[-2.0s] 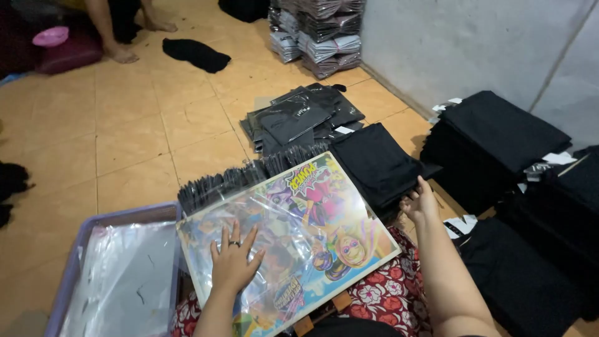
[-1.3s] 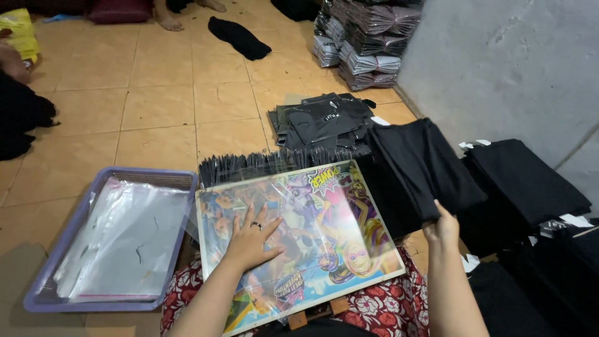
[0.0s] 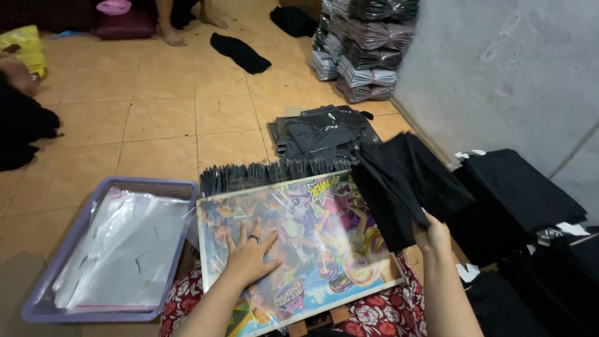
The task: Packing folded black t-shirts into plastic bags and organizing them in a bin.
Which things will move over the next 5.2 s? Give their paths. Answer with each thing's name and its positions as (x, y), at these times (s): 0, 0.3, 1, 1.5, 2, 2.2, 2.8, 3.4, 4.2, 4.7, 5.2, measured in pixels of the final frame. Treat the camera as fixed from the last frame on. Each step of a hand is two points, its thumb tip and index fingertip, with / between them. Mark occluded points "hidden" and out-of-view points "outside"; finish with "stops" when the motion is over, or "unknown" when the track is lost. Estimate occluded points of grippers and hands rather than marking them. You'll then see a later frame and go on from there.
folded black t-shirt: (410, 183) (365, 184) (304, 243) (312, 243) (315, 241) (314, 236) (339, 254) (330, 262) (370, 234) (381, 239) (369, 245)
clear plastic bag: (265, 239) (265, 239) (265, 239) (265, 239) (265, 239) (265, 239) (260, 253) (267, 266) (266, 255) (262, 243) (262, 240)
left hand: (282, 262)/(278, 231) (288, 245)/(285, 225) (272, 241)/(256, 229) (284, 238)/(265, 224) (291, 239)/(276, 223) (294, 225)/(290, 218) (308, 234)/(318, 220) (289, 224)/(300, 221) (288, 271)/(279, 251) (290, 283)/(285, 262) (283, 267)/(276, 259)
right hand: (421, 210)/(425, 210) (377, 223)/(373, 224) (316, 219)/(329, 206) (314, 216)/(300, 208) (316, 216)/(307, 215) (292, 234)/(302, 222) (344, 234)/(338, 227) (333, 241)/(327, 233) (380, 215)/(374, 202) (381, 220)/(380, 213) (370, 216)/(366, 198)

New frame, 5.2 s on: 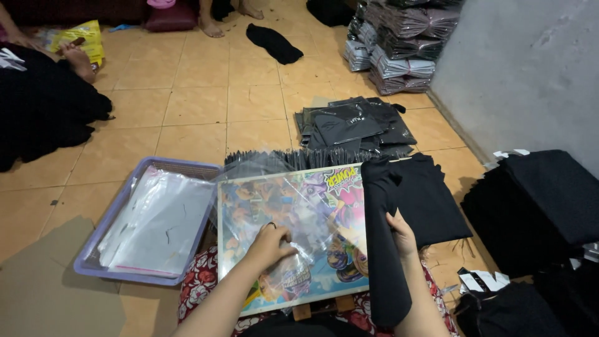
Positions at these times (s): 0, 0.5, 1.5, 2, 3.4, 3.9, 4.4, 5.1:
folded black t-shirt: (385, 239) (360, 255) (317, 239) (312, 227) (316, 226) (316, 227) (314, 225) (309, 222)
clear plastic bag: (276, 223) (282, 224) (300, 212) (294, 211) (296, 208) (300, 208) (303, 202) (301, 199)
left hand: (295, 251)/(289, 243) (287, 216)/(288, 220) (318, 221)/(299, 202) (280, 208)/(277, 207) (275, 208)/(271, 211) (276, 213)/(270, 210) (280, 218)/(271, 210) (275, 230)/(270, 225)
right hand: (389, 209)/(386, 190) (355, 232)/(347, 217) (318, 208)/(319, 197) (294, 200)/(305, 195) (277, 199)/(271, 202) (269, 213)/(263, 197) (294, 209)/(306, 182) (352, 225)/(363, 215)

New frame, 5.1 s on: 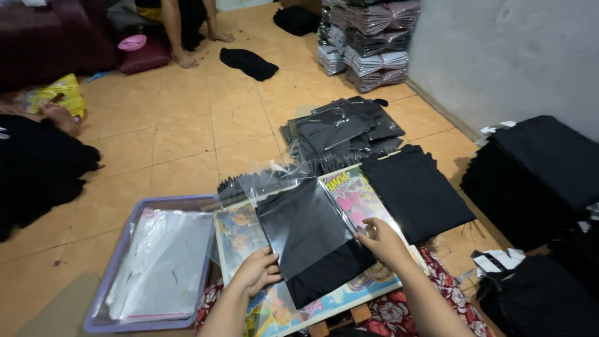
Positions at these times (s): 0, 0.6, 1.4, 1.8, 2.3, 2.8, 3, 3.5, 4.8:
folded black t-shirt: (312, 239) (310, 245) (302, 242) (290, 222) (292, 243) (281, 184) (286, 205) (286, 208) (290, 211)
clear plastic bag: (299, 217) (303, 225) (299, 232) (289, 217) (291, 235) (286, 196) (290, 219) (291, 222) (294, 224)
left hand: (278, 253)/(274, 248) (277, 274)/(264, 247) (257, 256)/(267, 262) (211, 218)/(217, 226) (210, 226)/(216, 235) (243, 238)/(240, 246) (266, 277)/(268, 286) (308, 242)/(309, 219) (314, 252)/(310, 221)
right hand: (354, 234)/(363, 221) (357, 245)/(353, 248) (352, 243)/(352, 246) (372, 171)/(368, 178) (380, 180)/(374, 188) (349, 206)/(349, 209) (349, 240)/(344, 248) (312, 270)/(310, 264) (397, 278)/(396, 288)

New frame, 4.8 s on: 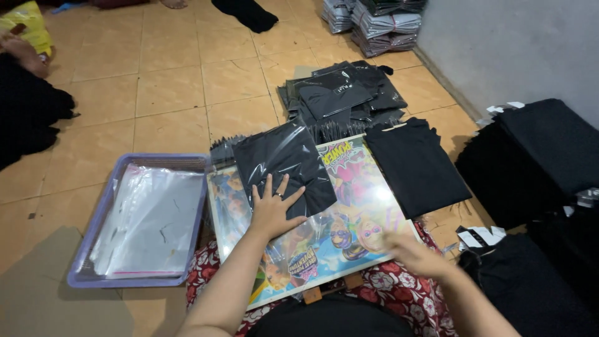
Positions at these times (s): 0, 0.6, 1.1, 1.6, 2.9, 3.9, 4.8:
folded black t-shirt: (285, 176) (286, 178) (284, 179) (286, 177) (285, 175) (285, 175) (312, 206)
clear plastic bag: (288, 189) (288, 188) (286, 185) (286, 179) (285, 175) (285, 175) (312, 206)
left hand: (307, 219)/(304, 187) (255, 247)/(264, 237) (260, 249)/(265, 243) (252, 230)/(254, 237) (256, 216)/(247, 201) (286, 227)/(287, 215) (292, 199)/(284, 172)
right hand: (387, 247)/(385, 257) (427, 203)/(421, 206) (338, 216)/(335, 209) (340, 200)/(337, 204) (336, 198)/(343, 190) (320, 212)/(317, 187) (321, 205)/(312, 192)

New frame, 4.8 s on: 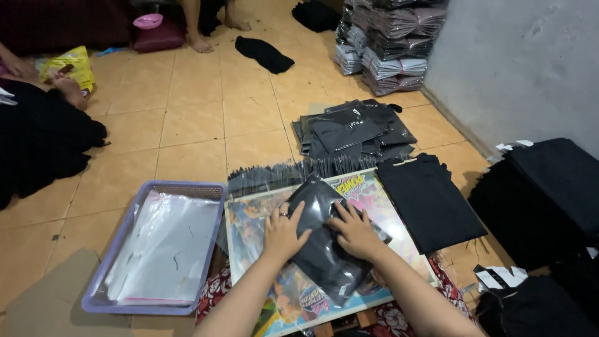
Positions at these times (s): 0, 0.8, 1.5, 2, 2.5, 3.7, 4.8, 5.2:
folded black t-shirt: (328, 239) (338, 230) (322, 242) (344, 137) (318, 150) stops
clear plastic bag: (328, 239) (338, 230) (322, 242) (344, 137) (318, 150) stops
folded black t-shirt: (430, 203) (430, 203) (430, 203) (430, 203) (430, 203) (427, 201) (350, 248) (341, 247)
left hand: (309, 231)/(302, 203) (319, 240)/(310, 204) (286, 238)/(272, 212) (284, 241)/(263, 212) (293, 229)/(279, 204) (312, 256)/(304, 223) (299, 233)/(295, 229) (285, 231)/(283, 224)
right hand: (338, 237)/(328, 224) (309, 228)/(329, 197) (372, 235)/(379, 230) (394, 150)/(396, 136) (342, 289)/(330, 263) (457, 230)/(468, 229) (390, 271)/(387, 279) (370, 248)/(368, 234)

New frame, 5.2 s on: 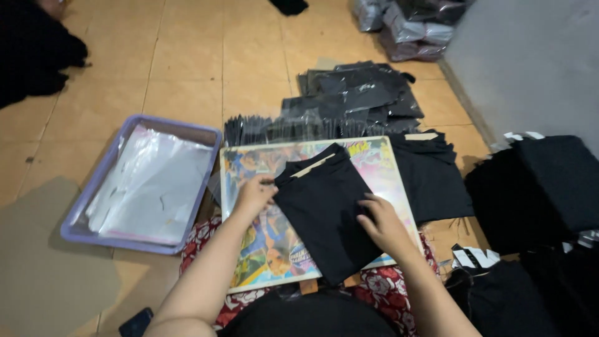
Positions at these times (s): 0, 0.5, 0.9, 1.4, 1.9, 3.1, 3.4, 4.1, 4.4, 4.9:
left hand: (275, 188)/(274, 180) (264, 183)/(269, 176) (266, 187)/(267, 185) (269, 196)/(273, 189) (236, 184)/(237, 186) (211, 186)/(206, 154) (268, 197)/(268, 197) (274, 215)/(275, 212) (292, 212)/(290, 213) (299, 191)/(289, 199)
right hand: (360, 217)/(360, 203) (478, 230)/(482, 221) (433, 257)/(438, 257) (438, 268)/(444, 268) (442, 262)/(442, 274) (442, 263)/(447, 277) (441, 271)/(439, 267) (474, 217)/(473, 213) (344, 190)/(361, 177) (341, 191)/(347, 167)

